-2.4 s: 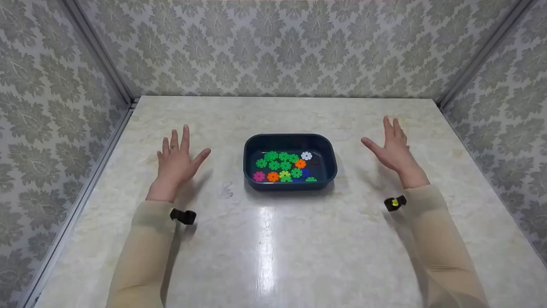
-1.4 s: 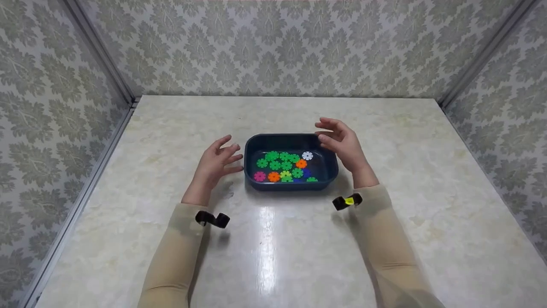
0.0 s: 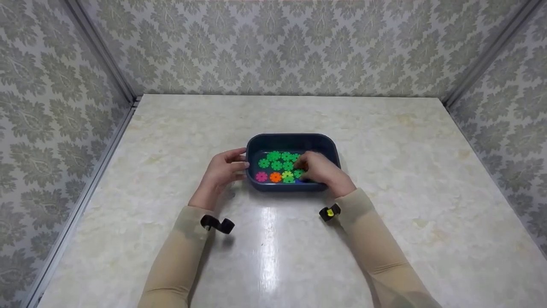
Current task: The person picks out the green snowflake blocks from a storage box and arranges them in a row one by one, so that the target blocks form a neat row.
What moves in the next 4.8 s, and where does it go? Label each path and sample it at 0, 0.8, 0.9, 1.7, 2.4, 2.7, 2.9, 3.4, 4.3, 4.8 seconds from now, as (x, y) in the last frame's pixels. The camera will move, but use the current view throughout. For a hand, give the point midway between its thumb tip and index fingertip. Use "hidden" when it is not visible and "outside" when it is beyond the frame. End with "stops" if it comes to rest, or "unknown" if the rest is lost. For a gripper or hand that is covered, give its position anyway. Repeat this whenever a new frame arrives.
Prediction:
green snowflake block: (299, 174) (296, 173) (297, 170) (331, 143) (344, 149) (343, 151) stops
right hand: (292, 172) (291, 168) (291, 165) (327, 139) (341, 145) (341, 148) (340, 148) (341, 147) (343, 133) (315, 133)

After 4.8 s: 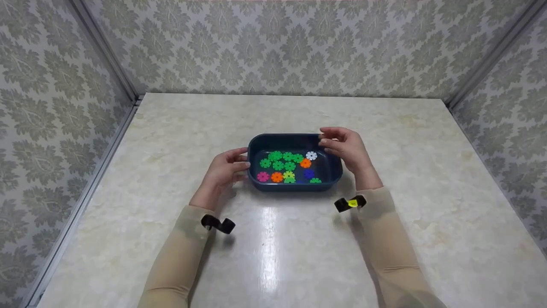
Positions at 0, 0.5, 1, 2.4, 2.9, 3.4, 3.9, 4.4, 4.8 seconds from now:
green snowflake block: (290, 180) (290, 180) (289, 180) (299, 169) (317, 153) (338, 145) (353, 145) (355, 149) (354, 151)
right hand: (316, 134) (289, 158) (283, 176) (293, 164) (313, 150) (335, 142) (351, 141) (353, 146) (352, 148)

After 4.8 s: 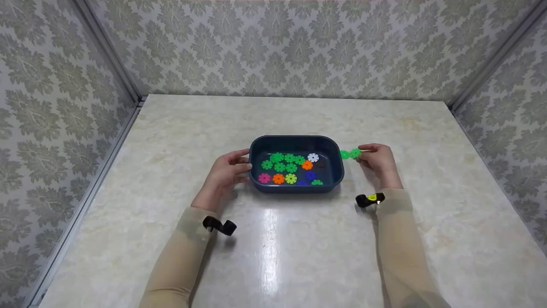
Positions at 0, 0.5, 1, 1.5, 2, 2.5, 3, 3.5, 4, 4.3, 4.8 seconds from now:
green snowflake block: (317, 182) (317, 182) (317, 182) (317, 182) (317, 182) (317, 182) (315, 182) (313, 178) (313, 166) (321, 159) (337, 149)
right hand: (354, 150) (354, 151) (357, 149) (350, 139) (325, 146) (308, 177) (311, 177) (306, 177) (306, 164) (315, 157) (333, 147)

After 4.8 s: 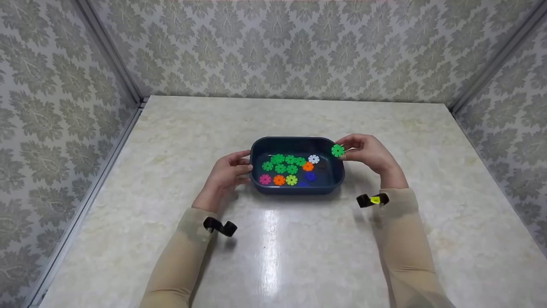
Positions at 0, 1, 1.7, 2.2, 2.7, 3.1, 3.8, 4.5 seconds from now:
green snowflake block: (338, 151) (366, 148) (368, 157) stops
right hand: (333, 149) (361, 146) (364, 155) (364, 154) (366, 155) (368, 153) (360, 137) (322, 136)

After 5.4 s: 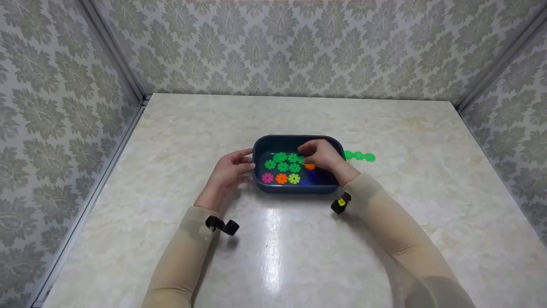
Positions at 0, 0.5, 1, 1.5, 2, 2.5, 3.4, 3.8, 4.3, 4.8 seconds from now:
green snowflake block: (303, 160) (305, 165) (307, 164) (315, 154) (335, 143) (358, 140) (376, 145) (380, 150) (382, 155) (381, 157)
right hand: (296, 154) (296, 162) (298, 162) (309, 151) (330, 139) (353, 135) (373, 141) (376, 147) (379, 152) (379, 154)

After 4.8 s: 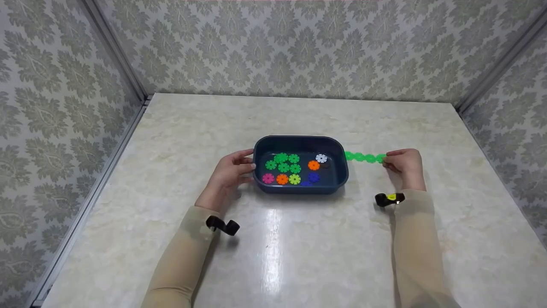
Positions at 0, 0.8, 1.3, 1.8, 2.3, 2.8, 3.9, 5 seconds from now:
green snowflake block: (296, 169) (296, 169) (296, 169) (296, 169) (296, 169) (295, 169) (305, 171) (327, 152)
right hand: (379, 155) (377, 142) (362, 135) (331, 136) (300, 149) (289, 164) (300, 168) (322, 148)

